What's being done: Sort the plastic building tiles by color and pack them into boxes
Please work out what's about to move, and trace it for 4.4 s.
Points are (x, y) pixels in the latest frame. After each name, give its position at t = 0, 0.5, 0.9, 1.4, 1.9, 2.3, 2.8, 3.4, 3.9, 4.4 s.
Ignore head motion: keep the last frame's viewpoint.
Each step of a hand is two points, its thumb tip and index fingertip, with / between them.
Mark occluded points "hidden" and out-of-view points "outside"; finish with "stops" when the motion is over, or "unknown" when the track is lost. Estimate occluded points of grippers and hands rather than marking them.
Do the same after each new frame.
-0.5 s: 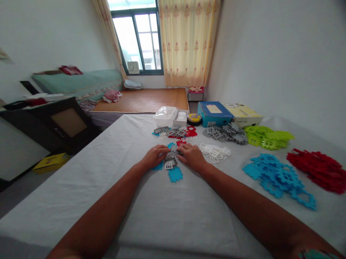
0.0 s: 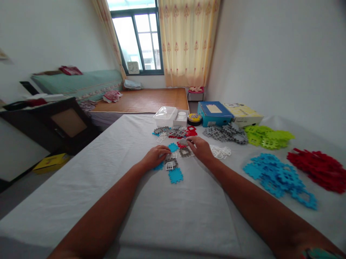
gray square tile: (184, 142) (223, 132) hidden hidden hidden hidden hidden hidden hidden hidden
gray frame tile: (185, 152) (185, 152) (185, 152) (183, 153) (188, 146) (213, 133) hidden hidden hidden hidden
gray square tile: (172, 163) (172, 163) (172, 163) (172, 163) (172, 163) (172, 163) (172, 163) (174, 161) (177, 156) (180, 152)
right hand: (188, 142)/(186, 141) (226, 130)/(227, 131) (226, 134)/(225, 130) (183, 159)/(179, 151) (188, 147)/(189, 145) (215, 129)/(216, 130) (203, 135)/(200, 133) (174, 169)/(169, 155) (175, 167)/(168, 169) (180, 154)/(177, 151)

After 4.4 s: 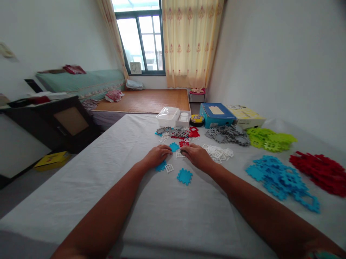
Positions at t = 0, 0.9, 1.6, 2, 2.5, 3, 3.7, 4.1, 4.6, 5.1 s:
gray square tile: (183, 152) (219, 133) hidden hidden hidden hidden hidden hidden hidden hidden
red frame tile: (184, 144) (184, 144) (184, 144) (184, 144) (184, 146) (184, 150) (184, 153) (183, 152) (184, 150) (188, 147)
right hand: (183, 154)/(180, 151) (215, 132)/(217, 129) (187, 149)/(184, 143) (183, 160)/(180, 158) (183, 158)/(180, 156) (184, 157)/(182, 152) (183, 157)/(183, 151) (184, 155)/(184, 154) (183, 154)/(183, 150) (190, 146)/(186, 143)

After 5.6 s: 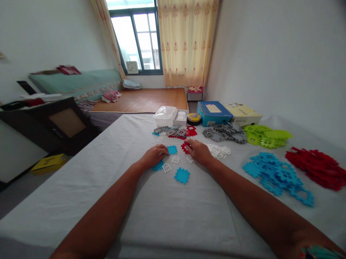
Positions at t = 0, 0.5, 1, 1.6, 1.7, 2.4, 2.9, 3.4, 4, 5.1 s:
red frame tile: (186, 147) (188, 149) (205, 135) (312, 152) hidden hidden hidden hidden hidden hidden
blue square tile: (172, 150) (172, 150) (172, 150) (172, 150) (172, 150) (174, 153) (185, 144) (267, 165) hidden hidden
small bunch of white inserts: (190, 159) (190, 159) (190, 159) (190, 159) (190, 159) (190, 159) (190, 159) (190, 159) (198, 166) (184, 149)
left hand: (164, 155)/(169, 157) (164, 154)/(169, 157) (164, 154)/(169, 157) (165, 154)/(169, 156) (164, 155)/(169, 156) (162, 152)/(168, 153) (161, 151)/(166, 152) (162, 151)/(165, 151) (167, 155)/(169, 155) (166, 157)/(170, 158)
right hand: (187, 147)/(184, 143) (189, 146)/(187, 144) (206, 132)/(204, 131) (312, 148)/(316, 150) (317, 150)/(323, 153) (180, 155)/(172, 151) (188, 145)/(183, 141) (263, 154)/(257, 149) (192, 161)/(189, 156) (191, 164)/(190, 160)

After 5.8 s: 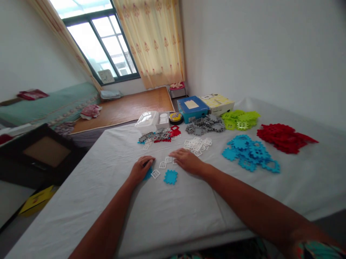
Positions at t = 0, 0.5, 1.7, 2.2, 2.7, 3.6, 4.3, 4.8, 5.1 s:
blue square tile: (171, 177) (171, 177) (171, 177) (171, 177) (171, 177) (171, 177) (171, 177) (168, 169) (195, 151)
small bunch of white inserts: (171, 160) hidden (191, 147) hidden hidden hidden hidden hidden hidden
right hand: (175, 160)/(169, 156) (173, 167)/(170, 168) (192, 145)/(189, 142) (185, 148)/(181, 144) (164, 168)/(161, 165) (158, 178)/(156, 174) (180, 150)/(176, 145) (170, 176)/(165, 168) (196, 150)/(191, 146)

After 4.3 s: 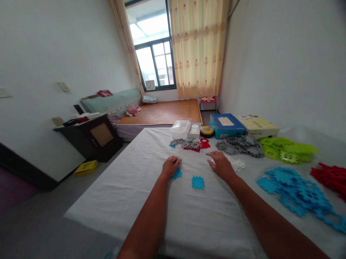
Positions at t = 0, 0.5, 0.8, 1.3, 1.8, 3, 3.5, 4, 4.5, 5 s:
blue square tile: (198, 183) (196, 176) (227, 167) hidden hidden hidden hidden hidden hidden hidden
pile of mixed tiles: (190, 145) (190, 145) (190, 145) (190, 145) (190, 145) (190, 145) (190, 145) (192, 146) (187, 167) (189, 172)
red square tile: hidden hidden hidden hidden hidden hidden hidden hidden (194, 159) (199, 170)
left hand: (180, 159)/(182, 162) (179, 159)/(181, 161) (180, 159)/(181, 161) (176, 155)/(179, 157) (172, 153)/(177, 156) (181, 160)/(183, 160) (175, 146)/(176, 148) (190, 146)/(188, 140) (174, 159)/(177, 158) (176, 157)/(179, 157)
right hand: (210, 162)/(206, 156) (197, 182)/(193, 174) (228, 167)/(223, 161) (249, 167)/(245, 162) unknown

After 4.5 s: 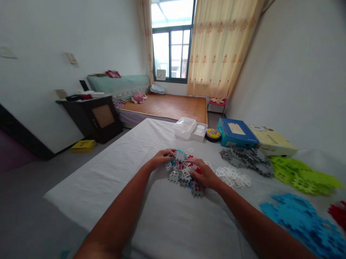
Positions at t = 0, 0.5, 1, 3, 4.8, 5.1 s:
red square tile: (195, 165) (197, 177) (195, 176) hidden hidden hidden
right hand: (193, 170)/(187, 161) (198, 167)/(193, 160) (193, 181)/(193, 170) unknown

